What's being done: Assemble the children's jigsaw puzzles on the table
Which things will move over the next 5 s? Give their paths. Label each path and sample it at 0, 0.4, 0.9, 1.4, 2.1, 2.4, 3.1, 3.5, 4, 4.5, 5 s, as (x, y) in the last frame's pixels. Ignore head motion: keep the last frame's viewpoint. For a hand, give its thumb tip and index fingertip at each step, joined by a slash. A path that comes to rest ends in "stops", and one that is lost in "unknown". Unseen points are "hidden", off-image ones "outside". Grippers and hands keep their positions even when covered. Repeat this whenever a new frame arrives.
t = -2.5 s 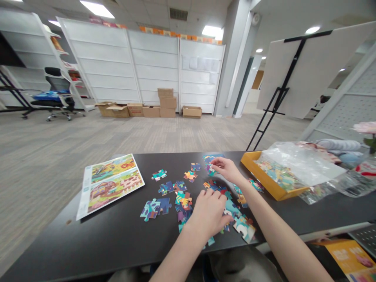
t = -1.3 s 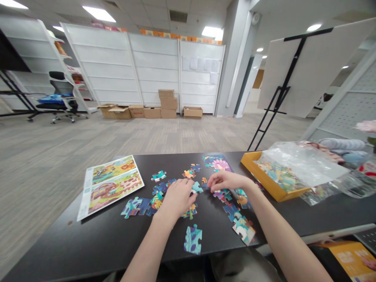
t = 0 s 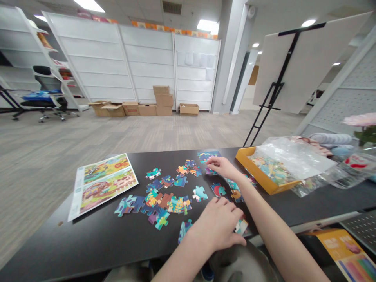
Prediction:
light teal puzzle piece: (200, 193) (200, 193) (200, 193) (200, 193) (200, 193) (202, 194) (196, 190) (197, 189) (200, 187) (199, 183) (201, 189)
purple and white puzzle piece: hidden hidden hidden hidden hidden (214, 181) (209, 192) (212, 194) (208, 195) (200, 193) (192, 191)
white and teal puzzle piece: (241, 226) (204, 197) (159, 181) stops
left hand: (248, 246)/(239, 218) (207, 205)/(206, 191) (228, 208)/(221, 193) (247, 221)/(233, 196) (255, 224)/(245, 196) (209, 203)/(205, 191) (196, 196)/(196, 186) (196, 195)/(197, 187) (206, 206)/(203, 183) (206, 199)/(200, 184) (183, 191)/(192, 183)
right hand: (208, 167)/(207, 166) (211, 161)/(210, 161) (211, 161)/(211, 160) (215, 157)/(214, 156) (210, 162)/(210, 161) (209, 176)/(209, 174) (210, 193)/(203, 184) (210, 193)/(206, 186) (206, 189)/(204, 183) (200, 188)/(202, 183) (205, 196)/(202, 185)

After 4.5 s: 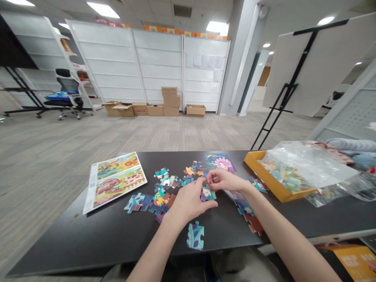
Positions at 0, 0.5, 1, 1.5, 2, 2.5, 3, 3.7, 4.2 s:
light teal puzzle piece: (206, 185) (208, 191) (213, 188) (215, 189) (216, 189) (215, 186) (213, 189) (214, 194) (215, 194)
purple and white puzzle piece: (207, 195) (199, 193) (205, 194) (206, 193) (206, 194) (212, 203) (218, 209) stops
left hand: (214, 203)/(208, 186) (190, 193)/(199, 185) (200, 191)/(206, 190) (205, 200)/(204, 190) (200, 199)/(204, 189) (208, 213)/(209, 193) (216, 221)/(214, 196) (215, 220)/(210, 202) (216, 221)/(210, 204)
right hand: (208, 190)/(210, 185) (212, 198)/(209, 188) (217, 196)/(210, 184) (219, 198)/(213, 185) (219, 195)/(215, 184) (217, 185)/(216, 179) (215, 188)/(212, 182) (217, 193)/(212, 188) (218, 200)/(210, 189)

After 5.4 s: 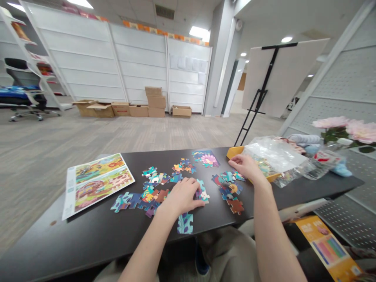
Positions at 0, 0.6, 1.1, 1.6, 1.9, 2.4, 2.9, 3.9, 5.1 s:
red and blue puzzle piece: (217, 179) (217, 179) (217, 179) (217, 179) (217, 179) (217, 179) (207, 180) (210, 185) (212, 183)
turquoise patterned puzzle piece: (233, 188) (226, 179) (225, 176) (220, 177) (222, 178) (217, 181) (214, 171) (210, 170) (211, 170)
left hand: (205, 205)/(199, 194) (202, 204)/(199, 194) (201, 202)/(196, 192) (197, 203)/(192, 194) (197, 203)/(192, 194) (201, 198)/(195, 187) (214, 194)/(209, 180) (215, 198)/(211, 188) (214, 192)/(207, 184)
right hand: (229, 161)/(229, 163) (226, 180)/(227, 175) (226, 180)/(229, 178) (223, 180)/(225, 176) (221, 182)/(226, 175) (217, 186)/(219, 179) (212, 174)/(215, 169) (208, 174)/(209, 167) (241, 180)/(240, 181)

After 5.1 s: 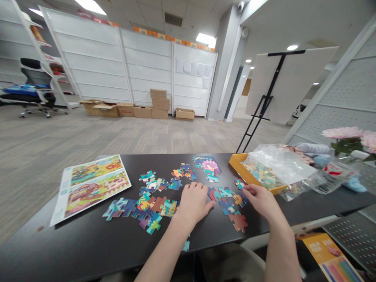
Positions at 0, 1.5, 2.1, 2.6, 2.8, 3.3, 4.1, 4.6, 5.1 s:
teal, yellow and purple puzzle piece: (226, 192) (226, 192) (226, 192) (221, 191) (209, 201) (209, 203) (214, 203) stops
red and blue puzzle piece: (213, 194) (169, 180) (167, 183) (170, 185) stops
left hand: (215, 203)/(207, 193) (169, 181)/(165, 177) (167, 185)/(165, 180) (170, 190)/(169, 183) (190, 206)/(189, 193) (200, 215)/(197, 206) (180, 196)/(182, 192) (151, 184)/(148, 183) (160, 184)/(153, 185)
right hand: (244, 191)/(243, 192) (237, 191)/(239, 192) (235, 188)/(239, 182) (223, 188)/(223, 182) (211, 198)/(209, 192) (209, 200)/(211, 196) (215, 200)/(216, 197) (211, 184)/(211, 186) (215, 185)/(214, 187)

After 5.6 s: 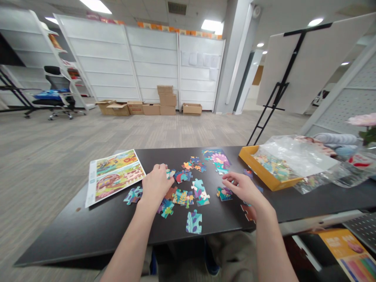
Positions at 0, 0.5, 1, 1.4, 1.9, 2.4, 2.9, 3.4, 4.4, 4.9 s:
light teal puzzle piece: (197, 186) (197, 186) (197, 186) (197, 186) (197, 186) (197, 186) (197, 186) (197, 186) (202, 183) (209, 178)
purple and white puzzle piece: (202, 197) (210, 195) (209, 196) (208, 197) hidden hidden hidden hidden (208, 196) (214, 189)
teal, yellow and purple puzzle piece: (224, 193) (224, 194) (224, 193) (223, 194) (222, 194) (222, 194) (223, 194) (223, 194) (222, 193) (230, 188)
left hand: (170, 175)/(166, 170) (210, 200)/(215, 189) (213, 202)/(214, 193) (213, 203)/(211, 199) (211, 203)/(210, 201) (212, 203)/(216, 197) (216, 202)/(218, 199) (216, 202)/(216, 201) (206, 204)/(202, 196) (212, 195)/(207, 192)
right hand: (223, 182)/(222, 182) (226, 202)/(221, 189) (227, 200)/(221, 189) (227, 200)/(221, 190) (226, 199)/(219, 191) (227, 199)/(222, 190) (227, 200)/(221, 189) (227, 199)/(222, 189) (230, 198)/(225, 188) (236, 191)/(232, 183)

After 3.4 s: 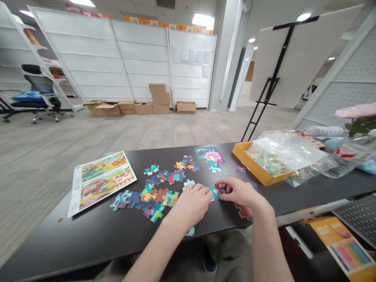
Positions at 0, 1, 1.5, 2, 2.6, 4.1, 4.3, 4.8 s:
light teal puzzle piece: (189, 184) (193, 183) (201, 177) (205, 174) (205, 173) (206, 164) (207, 164) hidden
purple and white puzzle piece: hidden (202, 196) (208, 188) (213, 184) (211, 183) (210, 176) stops
teal, yellow and purple puzzle piece: (217, 192) (215, 192) (223, 186) (226, 182) (224, 182) (223, 176) (225, 176) (228, 175)
left hand: (209, 201)/(210, 200) (199, 205)/(194, 196) (205, 194)/(201, 191) (210, 190)/(207, 188) (210, 190)/(206, 184) (211, 183)/(207, 170) (214, 183)/(208, 171) (215, 183)/(213, 173)
right hand: (220, 197)/(216, 187) (223, 196)/(218, 186) (229, 189)/(225, 181) (227, 186)/(228, 180) (226, 187)/(225, 179) (221, 182)/(220, 174) (222, 182)/(221, 174) (228, 181)/(224, 171)

